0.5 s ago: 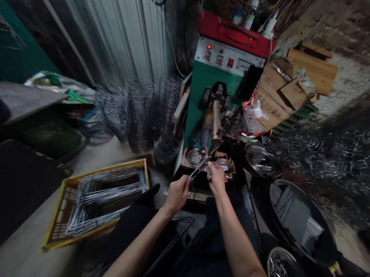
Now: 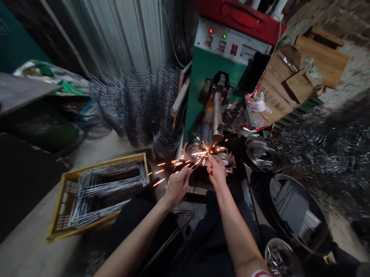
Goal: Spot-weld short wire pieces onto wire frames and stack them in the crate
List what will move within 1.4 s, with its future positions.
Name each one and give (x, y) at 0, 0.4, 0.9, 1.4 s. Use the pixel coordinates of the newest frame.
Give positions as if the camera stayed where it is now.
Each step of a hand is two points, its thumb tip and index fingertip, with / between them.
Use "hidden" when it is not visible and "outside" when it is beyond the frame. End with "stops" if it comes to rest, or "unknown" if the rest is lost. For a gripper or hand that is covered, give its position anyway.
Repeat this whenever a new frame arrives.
rectangular wire frame: (201, 162) (203, 159) (208, 151) hidden
left hand: (191, 172)/(190, 177) (190, 170)/(189, 178) (195, 163)/(194, 170) unknown
right hand: (209, 155)/(209, 158) (210, 154)/(211, 160) (214, 150)/(215, 155) (208, 186)/(210, 191)

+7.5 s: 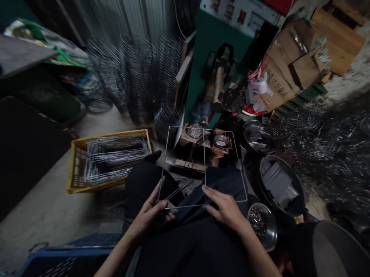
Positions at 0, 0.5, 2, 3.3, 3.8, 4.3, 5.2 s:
rectangular wire frame: (203, 166) (206, 164) (206, 104) (209, 172) (204, 171) (199, 170) (207, 139)
straight wire rod: (205, 165) (209, 163) (206, 104) (210, 174) (209, 168) (209, 162) hidden
left hand: (168, 201)/(161, 182) (172, 197)/(164, 178) (181, 121)/(174, 109) (154, 131)/(167, 135) unknown
right hand: (207, 207)/(201, 188) (211, 204)/(205, 185) (211, 127)/(213, 119) (254, 197)/(247, 192) unknown

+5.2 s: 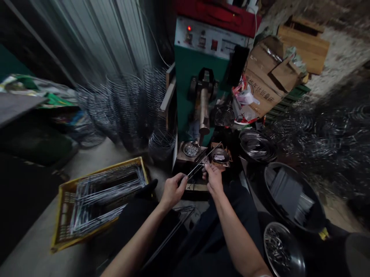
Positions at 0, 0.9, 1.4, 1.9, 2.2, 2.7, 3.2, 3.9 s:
rectangular wire frame: (201, 163) (197, 157) (196, 152) (195, 152) (194, 151) (198, 148) (199, 145) (186, 164)
short metal pin: (205, 161) (202, 158) (200, 154) (200, 149) (199, 149) (202, 148) (203, 145) hidden
left hand: (187, 177)/(188, 183) (185, 174)/(185, 180) (184, 170)/(184, 176) (183, 165)/(184, 172) (183, 165)/(184, 170) (186, 162)/(187, 168) (189, 158)/(189, 164) (168, 178)/(165, 183)
right hand: (205, 164)/(205, 168) (201, 159)/(201, 162) (200, 154)/(200, 157) (199, 151)/(200, 155) (200, 151)/(200, 154) (202, 148)/(203, 153) (204, 144)/(205, 149) (207, 185)/(208, 185)

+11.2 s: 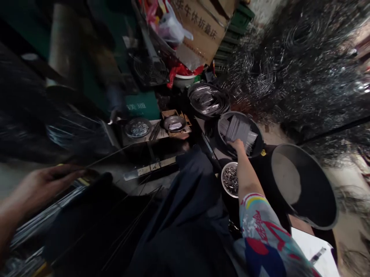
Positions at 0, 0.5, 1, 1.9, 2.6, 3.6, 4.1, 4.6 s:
rectangular wire frame: hidden hidden hidden (96, 199) (134, 183) (136, 186) (145, 185) (135, 185)
straight wire rod: hidden hidden (237, 144) (188, 154) (181, 158) (158, 176) (131, 185) (136, 183)
right hand: (230, 141)/(235, 143) (231, 137)/(234, 136) (233, 149)/(231, 147) (191, 185)/(189, 163) (192, 206)/(185, 179) (173, 211)/(158, 190) (154, 233)/(135, 208) (161, 227)/(139, 206)

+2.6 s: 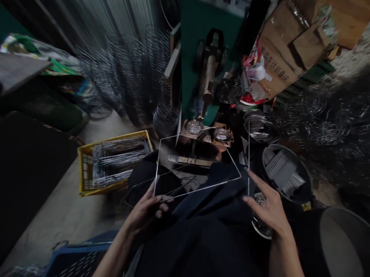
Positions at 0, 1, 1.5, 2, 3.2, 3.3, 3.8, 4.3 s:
rectangular wire frame: (195, 162) (204, 163) (209, 165) (204, 162) (204, 158) (204, 158) (203, 154) (199, 106)
straight wire rod: (249, 158) (221, 164) (206, 160) (205, 161) (205, 157) (205, 156) (205, 153) (198, 106)
left hand: (162, 200)/(155, 181) (173, 197)/(165, 174) (178, 197)/(170, 176) (172, 199)/(163, 176) (171, 194)/(162, 172) (170, 194)/(162, 172) (173, 191)/(164, 168) (173, 129)/(167, 115)
right hand: (243, 196)/(247, 173) (221, 195)/(218, 173) (207, 200)/(204, 175) (208, 201)/(204, 177) (210, 196)/(203, 172) (210, 196)/(203, 172) (208, 190)/(205, 168) (208, 129)/(210, 118)

